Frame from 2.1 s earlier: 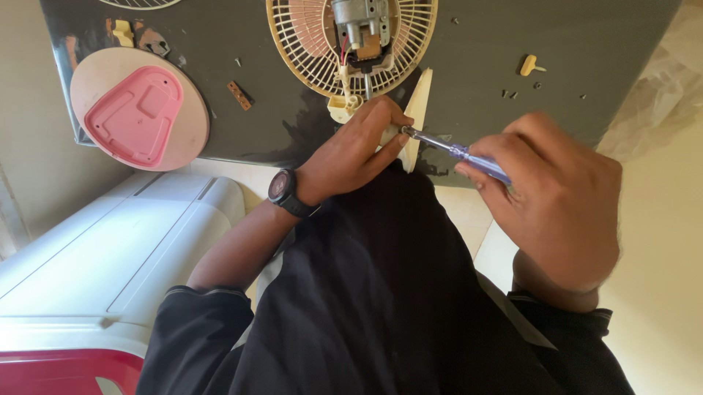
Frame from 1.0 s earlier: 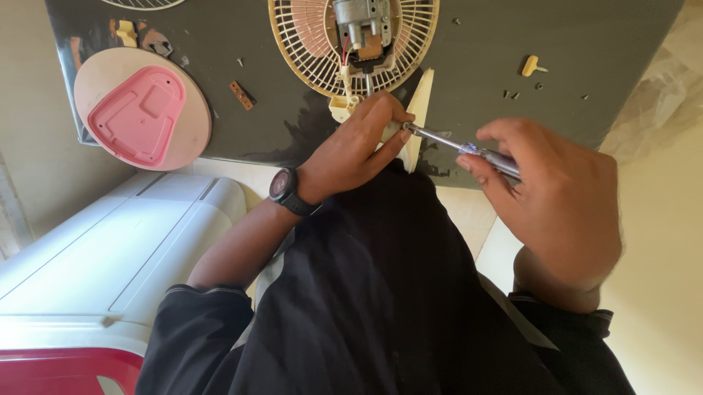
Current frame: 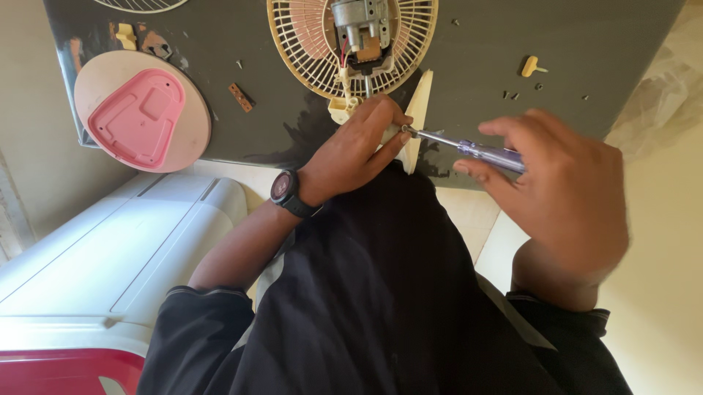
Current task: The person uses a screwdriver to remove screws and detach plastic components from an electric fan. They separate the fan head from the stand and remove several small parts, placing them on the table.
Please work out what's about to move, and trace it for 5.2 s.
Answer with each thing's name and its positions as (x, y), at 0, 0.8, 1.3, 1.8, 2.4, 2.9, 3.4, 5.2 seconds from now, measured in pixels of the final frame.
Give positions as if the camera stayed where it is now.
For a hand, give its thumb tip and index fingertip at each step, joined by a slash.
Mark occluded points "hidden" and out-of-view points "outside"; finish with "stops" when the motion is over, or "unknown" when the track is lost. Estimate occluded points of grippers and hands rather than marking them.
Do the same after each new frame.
purple-handled screwdriver: (466, 147) (455, 110) (460, 107) (459, 109) (499, 76) (443, 51) (444, 52) (547, 39)
metal link arm: hidden (420, 128) (423, 128) (423, 131) (403, 142) (402, 145) (405, 144) (498, 16)
cream plastic crank gear: (390, 133) (390, 125) (392, 126) (391, 124) (365, 133) (363, 135) (366, 134) hidden
left hand: (408, 137)/(402, 124) (410, 132)/(409, 114) (408, 132)/(410, 118) (411, 131)/(404, 119) (385, 133)/(378, 119) stops
right hand: (462, 168)/(494, 137) (440, 134)/(444, 134) (441, 132)/(448, 135) (441, 134)/(447, 137) (479, 90)/(480, 80) (425, 72)/(431, 55) (435, 62)/(439, 46) (520, 44)/(518, 48)

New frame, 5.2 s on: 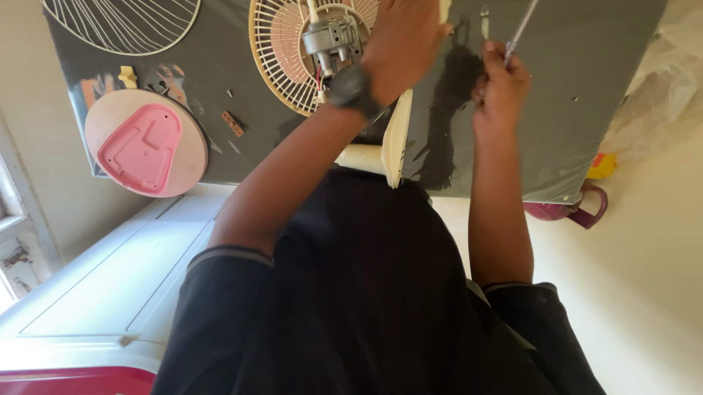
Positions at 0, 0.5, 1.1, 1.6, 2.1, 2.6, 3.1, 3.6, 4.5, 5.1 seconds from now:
purple-handled screwdriver: (516, 38) (496, 39) (498, 48) (438, 21) (412, 20) (433, 24) (470, 92) (386, 159) (389, 155) (382, 155)
fan head with cream grille and motor: (313, 46) (313, 46) (313, 46) (313, 46) (327, 49) (325, 36) (324, 38) (318, 41) (317, 44) (312, 43)
right hand: (490, 46)/(490, 49) (478, 42)/(482, 40) (481, 71)/(490, 68) (430, 44)/(442, 28) (407, 32)/(407, 23) (417, 44)/(418, 17) (455, 120)/(461, 105) (393, 189)/(388, 145) (397, 184)/(389, 143) (393, 175)/(385, 163)

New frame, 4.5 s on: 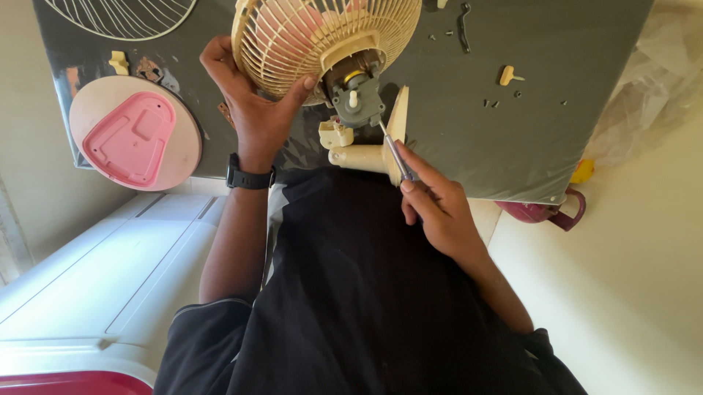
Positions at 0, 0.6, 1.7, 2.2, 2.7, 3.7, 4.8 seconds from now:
purple-handled screwdriver: (398, 157) (391, 156) (389, 155) (429, 129) (390, 118) (378, 124) (407, 124)
fan head with cream grille and motor: (330, 42) (324, 40) (321, 36) (328, 37) (337, 39) (348, 47) (350, 50)
left hand: (310, 77)/(236, 42) (287, 72)/(221, 26) (286, 68)/(217, 20) (301, 68)/(229, 26) (313, 78)/(242, 36) (325, 90)/(254, 40) (338, 100)/(265, 66)
right hand: (405, 185)/(397, 144) (401, 177)/(392, 165) (398, 156)/(377, 153) (410, 142)/(412, 125) (355, 131)/(369, 89) (355, 132)/(361, 111) (364, 128)/(398, 101)

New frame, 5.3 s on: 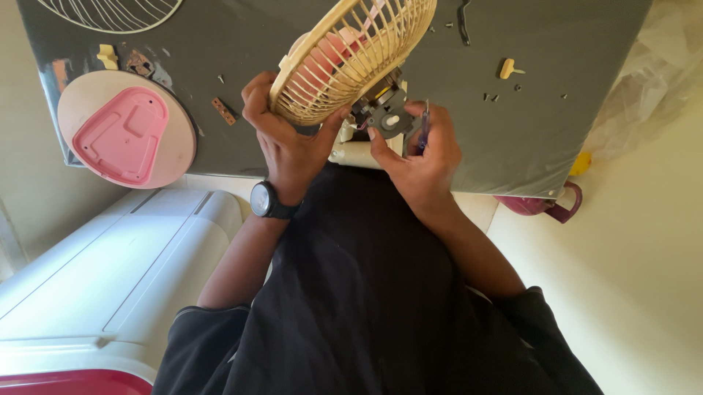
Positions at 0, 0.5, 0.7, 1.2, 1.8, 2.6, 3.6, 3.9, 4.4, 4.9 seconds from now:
purple-handled screwdriver: (423, 132) (435, 122) (444, 125) (430, 117) (423, 128) (408, 142) (403, 131) (403, 131) (401, 132) (396, 139)
fan head with cream grille and motor: (354, 59) (350, 55) (346, 53) (339, 48) (329, 47) (320, 43) (321, 48) (320, 47) (318, 46) (322, 51)
left hand: (348, 108)/(272, 81) (341, 103)/(264, 76) (334, 98)/(258, 66) (327, 90)/(249, 48) (314, 89)/(237, 54) (306, 84)/(232, 51) (310, 89)/(236, 58) stops
right hand: (375, 133)/(412, 104) (376, 136)/(414, 107) (404, 130)/(410, 112) (398, 120)/(400, 106) (426, 114)/(405, 105) (404, 144)/(396, 119) (407, 141)/(399, 104) (411, 144)/(394, 107) (405, 144)/(396, 104) (394, 144)/(404, 101)

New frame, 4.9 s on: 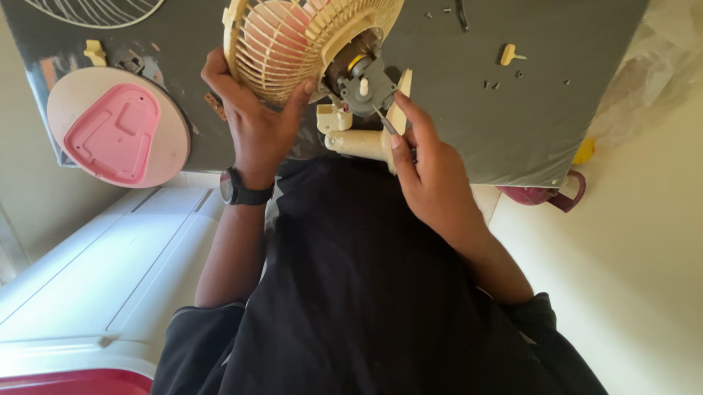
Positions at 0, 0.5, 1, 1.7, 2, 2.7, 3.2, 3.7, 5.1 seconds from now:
left hand: (309, 81)/(230, 52) (308, 80)/(227, 51) (309, 82)/(230, 54) (310, 82)/(229, 54) (308, 83)/(228, 55) (307, 91)/(219, 55) (324, 107)/(305, 68) (371, 123)/(346, 91) (365, 126)/(343, 85)
right hand: (392, 138)/(402, 93) (397, 139)/(401, 97) (398, 138)/(399, 123) (397, 137)/(397, 122) (394, 137)/(393, 122) (370, 134)/(403, 76) (379, 119)/(393, 84) (382, 126)/(392, 88) (404, 146)/(393, 116)

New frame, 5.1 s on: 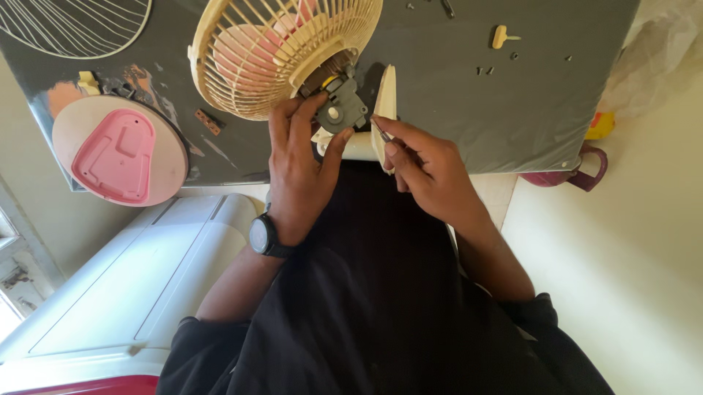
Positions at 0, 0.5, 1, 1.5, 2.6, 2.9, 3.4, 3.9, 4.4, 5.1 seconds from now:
purple-handled screwdriver: (386, 136) (382, 131) (374, 130) (368, 128) (363, 111) (363, 111) (366, 116) stops
fan head with cream grille and motor: (290, 53) (287, 56) (279, 58) (276, 56) (288, 59) (288, 60) (298, 62) (300, 63) stops
left hand: (347, 130)/(319, 93) (346, 132)/(316, 96) (341, 129)/(312, 94) (339, 126)/(310, 92) (332, 145)/(309, 108) (331, 145)/(310, 108) (332, 150)/(314, 112) (340, 153)/(314, 114) stops
right hand: (390, 147)/(376, 117) (384, 141)/(370, 110) (378, 139)/(362, 109) (372, 138)/(361, 103) (371, 118)/(354, 99) (368, 120)/(351, 98) (367, 118)/(356, 105) (359, 119)/(359, 106) (358, 120)/(360, 108) (356, 121)/(364, 117)

